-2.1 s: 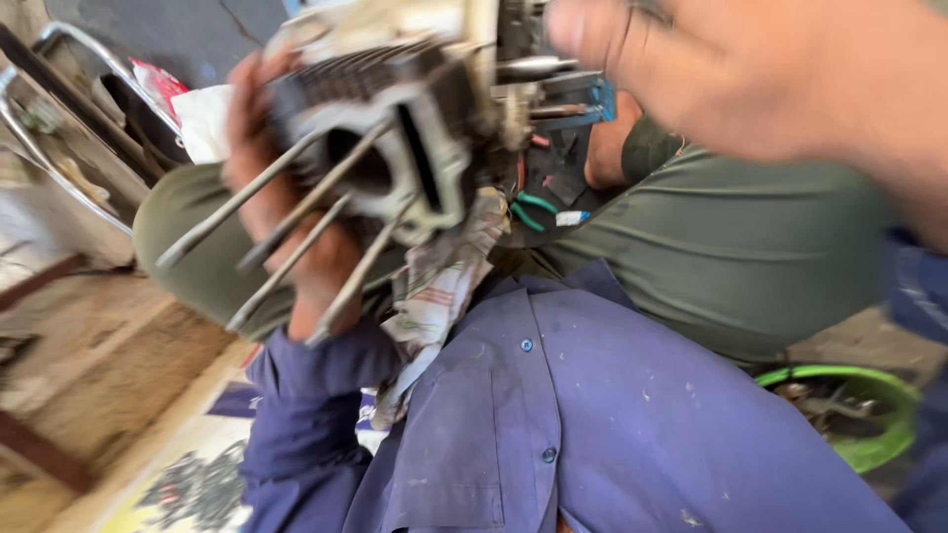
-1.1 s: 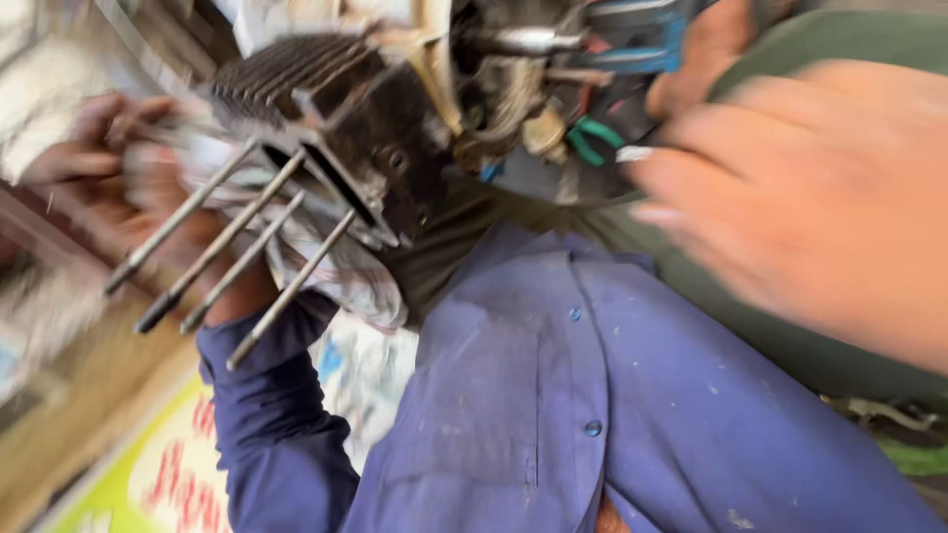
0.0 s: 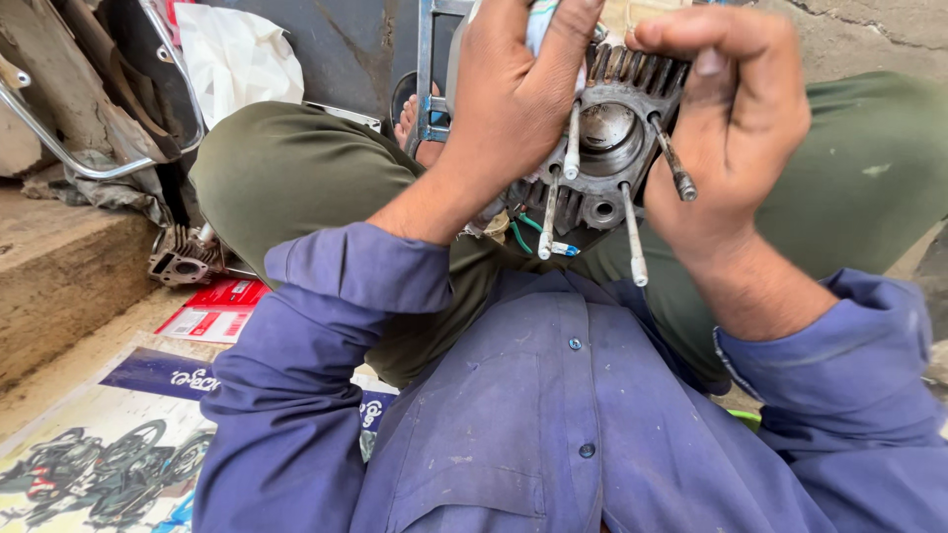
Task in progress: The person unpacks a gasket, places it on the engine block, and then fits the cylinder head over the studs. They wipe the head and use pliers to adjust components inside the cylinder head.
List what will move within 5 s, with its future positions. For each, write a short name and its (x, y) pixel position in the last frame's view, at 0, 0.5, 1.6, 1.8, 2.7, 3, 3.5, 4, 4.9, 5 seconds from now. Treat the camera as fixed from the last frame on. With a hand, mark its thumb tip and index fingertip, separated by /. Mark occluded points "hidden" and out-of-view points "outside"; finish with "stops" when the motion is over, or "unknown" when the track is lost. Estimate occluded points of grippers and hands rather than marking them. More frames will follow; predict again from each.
white patterned cloth rag: (545, 27) (557, 29) (549, 21) (540, 30) (542, 71) (521, 64) (481, 138) (643, 321) (763, 107) (769, 112)
left hand: outside (589, 2)/outside (579, 4)/outside (574, 5)/outside (536, 99)/(552, 63) (524, 100)/(539, 64) (451, 97)/(466, 85) (586, 385)/(592, 370) (597, 240)/(661, 45) (594, 240)/(663, 40)
right hand: (714, 27)/(685, 42) (807, 32)/(784, 14) (660, 141)/(687, 135) (660, 144)/(667, 122) (644, 93)/(665, 107) (648, 103)/(662, 121) (650, 144)/(662, 138) (652, 298)/(612, 273) (660, 117)/(675, 103) (667, 91)/(684, 103)

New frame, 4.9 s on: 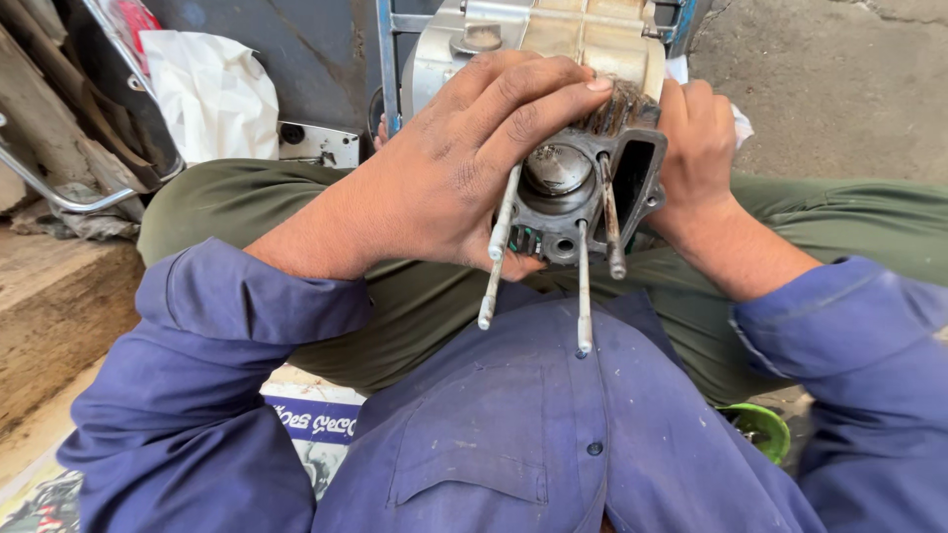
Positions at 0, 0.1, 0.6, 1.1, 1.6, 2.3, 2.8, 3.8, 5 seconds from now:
white patterned cloth rag: (729, 118) (738, 121) (707, 192) (662, 311) (419, 342) (352, 353) (366, 298) (488, 267) (478, 276)
green-handled pliers: (510, 232) (510, 232) (510, 232) (510, 232) (510, 232) (510, 232) (510, 232) (658, 179) (656, 131)
small cream squeeze bottle: (477, 228) (477, 228) (477, 228) (477, 228) (468, 218) (547, 234) (548, 246) stops
left hand: (555, 279)/(595, 89) (552, 278)/(595, 85) (525, 278)/(587, 92) (476, 275)/(435, 156) (419, 359)/(398, 326) (363, 339)/(332, 321) (368, 273)/(362, 252) (506, 270)/(557, 90) (501, 281)/(554, 98)
right hand: (628, 129)/(642, 115) (634, 101)/(653, 112) (618, 143)/(617, 120) (597, 281)/(601, 270) (420, 232)/(427, 188) (464, 250)/(479, 217) (463, 228)/(478, 205) (660, 240)/(644, 203) (653, 169)/(657, 156)

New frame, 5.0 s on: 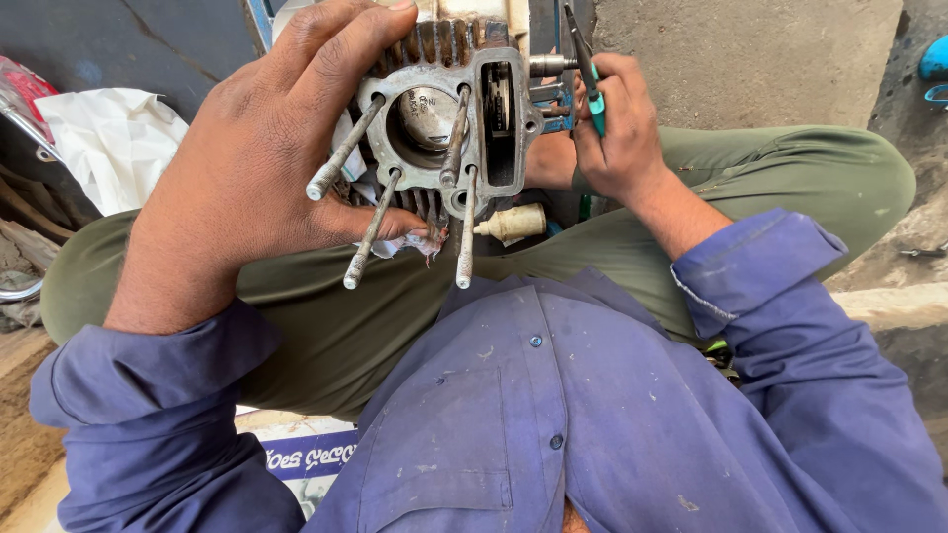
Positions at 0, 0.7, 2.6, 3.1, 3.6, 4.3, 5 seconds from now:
white patterned cloth rag: (388, 234) (389, 244) (405, 232) (401, 234) (384, 239) (344, 165) (346, 163)
green-handled pliers: (588, 81) (592, 94) hidden (586, 111) (570, 120) (569, 198) (586, 119)
steel crankshaft: (550, 64) (540, 68) hidden (571, 58) (545, 61) hidden hidden
left hand: (425, 240)/(404, 4) (422, 234)/(394, 8) (444, 238)/(411, 23) (439, 226)/(399, 23) (423, 243)/(402, 7) (413, 226)/(374, 28) (407, 226)/(373, 46)
right hand: (580, 107)/(580, 91) (604, 138)/(584, 93) unknown

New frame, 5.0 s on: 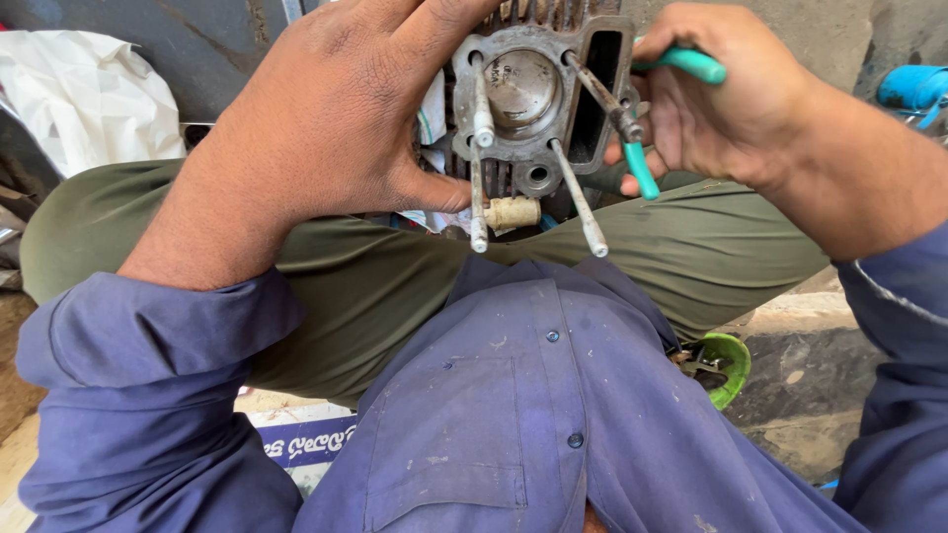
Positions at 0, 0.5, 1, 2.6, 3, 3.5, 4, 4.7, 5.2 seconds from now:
green-handled pliers: (647, 101) (673, 91) (668, 102) outside (678, 52) (695, 15) outside (659, 109) (720, 32)
left hand: (474, 193)/outside (487, 188)/outside (505, 189)/outside (537, 215)/outside (574, 192)/outside (577, 191)/outside (573, 207)/outside (545, 200)/outside unknown
right hand: (644, 43)/(604, 80) (695, 189)/(711, 40) (626, 148)/(697, 73) outside (688, 73)/outside unknown

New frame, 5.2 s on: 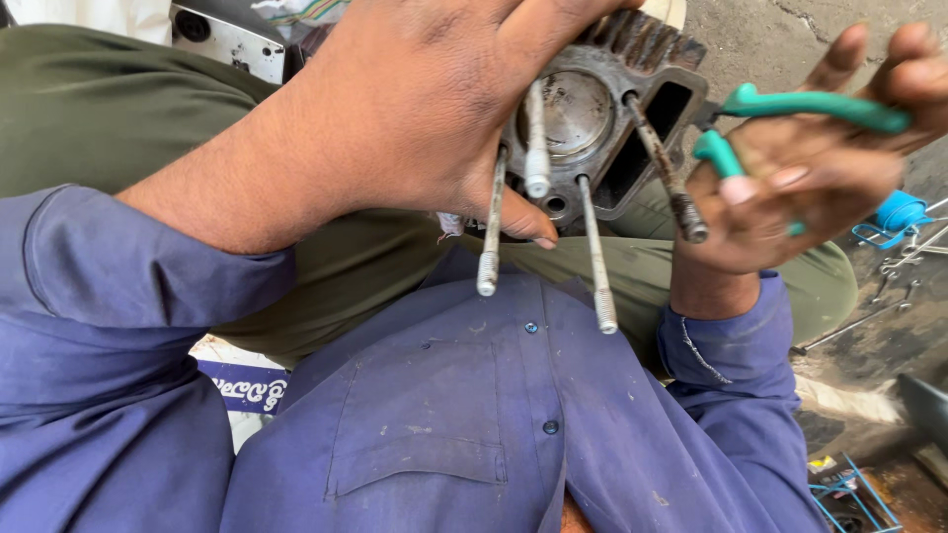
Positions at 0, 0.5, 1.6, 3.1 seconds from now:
green-handled pliers: (738, 126) (682, 161) (663, 175) (727, 120)
right hand: (732, 155)/(783, 153) (614, 223)/(643, 183) (616, 205)/(716, 236) (714, 117)/(883, 83)

